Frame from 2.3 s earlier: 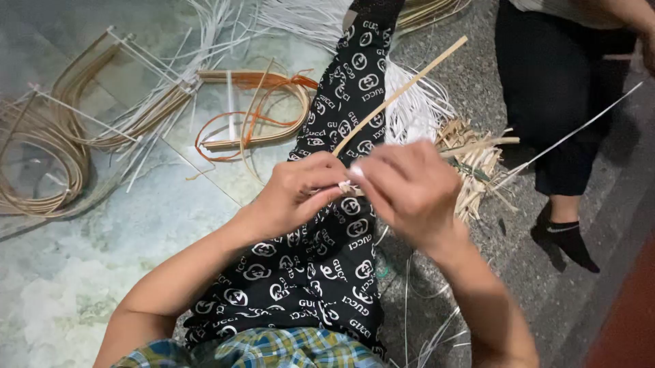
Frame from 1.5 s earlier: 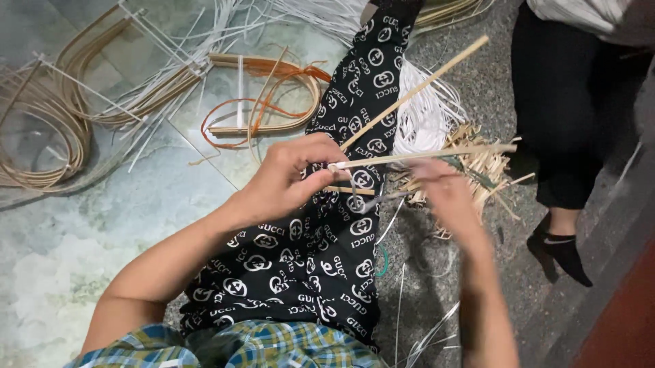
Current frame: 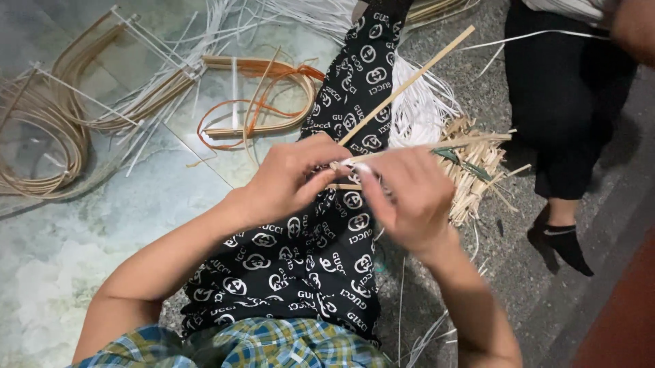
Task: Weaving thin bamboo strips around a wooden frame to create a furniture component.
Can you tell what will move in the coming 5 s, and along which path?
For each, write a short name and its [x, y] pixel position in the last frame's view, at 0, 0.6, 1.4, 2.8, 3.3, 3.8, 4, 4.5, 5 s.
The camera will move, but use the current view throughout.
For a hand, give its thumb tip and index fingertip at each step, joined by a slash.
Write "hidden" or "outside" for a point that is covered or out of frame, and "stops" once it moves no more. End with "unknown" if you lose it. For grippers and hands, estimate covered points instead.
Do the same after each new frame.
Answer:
bent bamboo strip frame with crosspiece: [358, 128] [359, 117] [379, 107] [382, 150] [392, 162] [396, 170] [371, 124] [343, 91] [347, 77]
white binding strip: [356, 166] [389, 126] [395, 158] [407, 166] [414, 181] [411, 191] [382, 247] [360, 216] [380, 181]
left hand: [336, 174]/[348, 159] [330, 163]/[339, 150] [362, 152]/[365, 139] [355, 216]/[374, 210] [362, 227]/[387, 222] [378, 230]/[397, 220] [368, 196]/[387, 185] [344, 170]/[360, 158] [311, 107]/[319, 93]
right hand: [361, 168]/[363, 160] [441, 113]/[437, 116] [401, 158]/[408, 125] [449, 131]/[438, 136] [451, 155]/[436, 164] [446, 169]/[436, 169] [386, 313]/[376, 326] [355, 281]/[355, 297] [446, 284]/[438, 283]

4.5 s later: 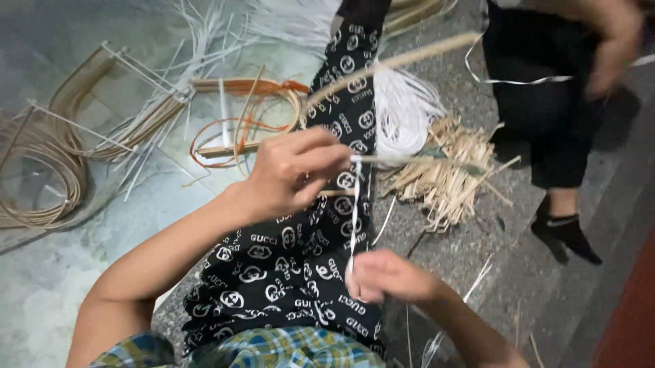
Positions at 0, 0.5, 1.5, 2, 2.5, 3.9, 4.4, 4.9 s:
bent bamboo strip frame with crosspiece: [322, 94] [326, 83] [294, 96] [277, 96] [256, 88] [294, 104] [330, 126] [324, 145]
white binding strip: [355, 215] [376, 182] [383, 188] [370, 221] [381, 225] [394, 230] [345, 201] [383, 131]
left hand: [332, 168]/[345, 155] [297, 113]/[302, 100] [330, 174]/[347, 158] [326, 181]/[346, 153] [324, 180]/[342, 148] [352, 184]/[373, 164] [332, 155]/[354, 131] [334, 191]/[333, 179]
right hand: [357, 278]/[358, 294] [451, 277]/[444, 278] [412, 200]/[409, 196] [372, 273]/[363, 267] [373, 274]/[369, 269] [388, 278]/[381, 270] [350, 246]/[347, 262] [428, 75]/[417, 92]

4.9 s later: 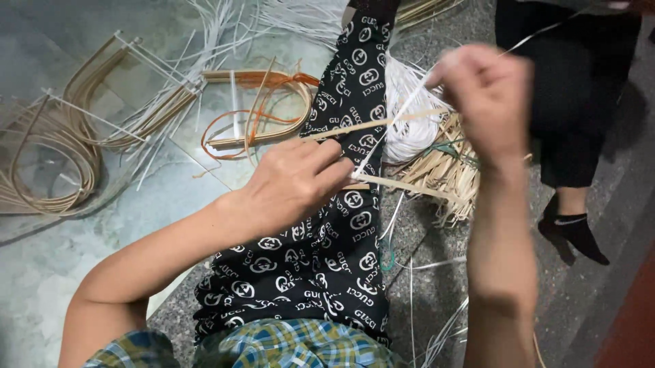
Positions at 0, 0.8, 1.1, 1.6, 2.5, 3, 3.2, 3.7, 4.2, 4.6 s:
bent bamboo strip frame with crosspiece: [333, 133] [318, 137] [316, 141] [319, 144] [302, 135] [305, 138] [339, 151] [335, 151] [334, 145] [335, 152]
white binding strip: [394, 121] [365, 174] [367, 157] [370, 155] [370, 146] [370, 158] [345, 200] [347, 211] [347, 204] [341, 215]
left hand: [341, 181]/[340, 168] [337, 177]/[334, 163] [336, 186]/[332, 175] [337, 192]/[335, 183] [317, 180]/[327, 166] [321, 193]/[334, 176] [317, 189]/[339, 166] [318, 193]/[339, 174] [320, 188]/[336, 160] [316, 195]/[336, 170]
right hand: [445, 62]/[432, 80] [394, 180]/[396, 171] [392, 130]/[389, 131] [404, 109]/[396, 123] [424, 104]/[399, 136] [419, 103]/[407, 121] [351, 220]/[350, 233] [353, 241]/[352, 246] [358, 230]/[345, 228] [349, 242]/[345, 258]

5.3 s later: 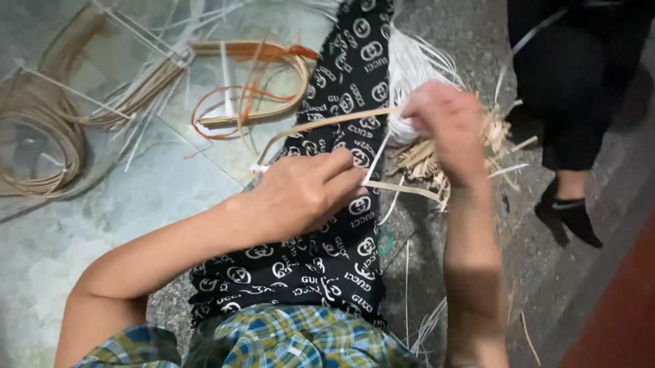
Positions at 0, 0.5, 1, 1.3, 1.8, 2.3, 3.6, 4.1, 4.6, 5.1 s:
bent bamboo strip frame with crosspiece: [312, 125] [314, 130] [322, 140] [321, 128] [323, 138] [324, 138] [298, 126] [304, 122] [308, 137] [316, 142]
white binding strip: [379, 153] [378, 148] [369, 168] [399, 185] [364, 195] [385, 165] [391, 177] [391, 184] [366, 200] [377, 182]
left hand: [355, 195]/[356, 173] [350, 194]/[353, 174] [344, 192]/[358, 175] [335, 192]/[352, 170] [346, 191]/[365, 172] [364, 202]/[364, 184] [334, 191]/[354, 170] [334, 195]/[355, 178] [343, 199]/[368, 178] [361, 206]/[367, 188]
right hand: [415, 100]/[410, 117] [406, 122]/[397, 131] [387, 169]/[377, 171] [412, 181]/[393, 205] [378, 204]/[367, 184] [404, 144]/[396, 154] [415, 160]/[404, 183] [417, 173]/[403, 195] [367, 214]/[362, 185] [395, 174]/[390, 180]

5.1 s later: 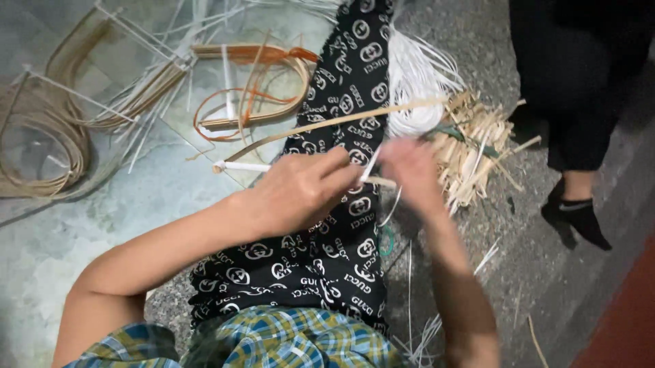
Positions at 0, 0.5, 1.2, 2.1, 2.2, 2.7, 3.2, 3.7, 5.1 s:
bent bamboo strip frame with crosspiece: [297, 131] [295, 132] [258, 115] [273, 145] [269, 152] [278, 147] [272, 192] [203, 264] [193, 225]
white binding strip: [370, 164] [366, 181] [369, 193] [374, 218] [379, 220] [437, 216] [431, 223] [388, 246] [380, 218]
left hand: [352, 192]/[356, 173] [338, 192]/[351, 173] [319, 186]/[338, 163] [354, 191]/[361, 195] [360, 194]/[368, 199] [381, 108]/[382, 83] [372, 56]/[378, 50] [344, 188]/[358, 180] [344, 236]/[348, 226]
right hand: [388, 153]/[384, 161] [364, 178]/[359, 186] [369, 195]/[363, 212] [369, 203]/[370, 196] [377, 205]/[374, 199] [427, 186]/[428, 178] [427, 194]/[426, 190] [373, 216]/[379, 213] [355, 201]/[356, 199]

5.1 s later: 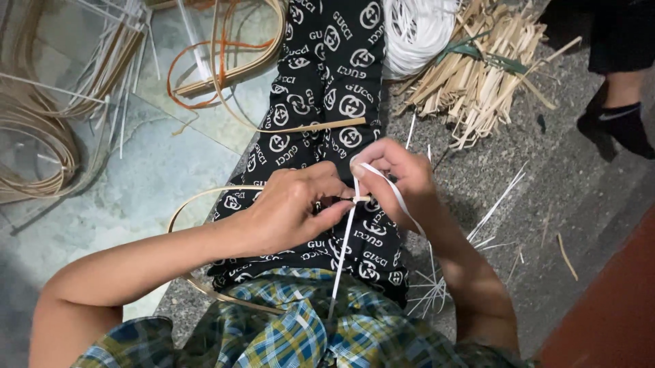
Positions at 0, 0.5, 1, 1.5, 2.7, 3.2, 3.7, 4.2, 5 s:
bent bamboo strip frame with crosspiece: [174, 220] [185, 217] [179, 216] [181, 220] [185, 218] [202, 279] [207, 298] [211, 296] [228, 263]
white binding strip: [389, 186] [358, 183] [441, 186] [359, 226] [377, 168] [389, 153] [383, 152] [385, 156] [405, 184]
left hand: [346, 212]/[350, 199] [343, 214]/[353, 206] [332, 216]/[366, 199] [329, 219]/[364, 197] [332, 209]/[367, 189] [359, 146]/[370, 136] [363, 164]/[379, 148] [367, 165]/[384, 148] [339, 102]/[346, 92]
right hand: [357, 168]/[359, 166] [369, 158]/[368, 158] [474, 179]/[465, 187] [365, 238]/[358, 234] [398, 156]/[395, 180] [389, 158]/[394, 129] [383, 152]/[383, 139] [390, 156]/[389, 150] [454, 178]/[454, 166]

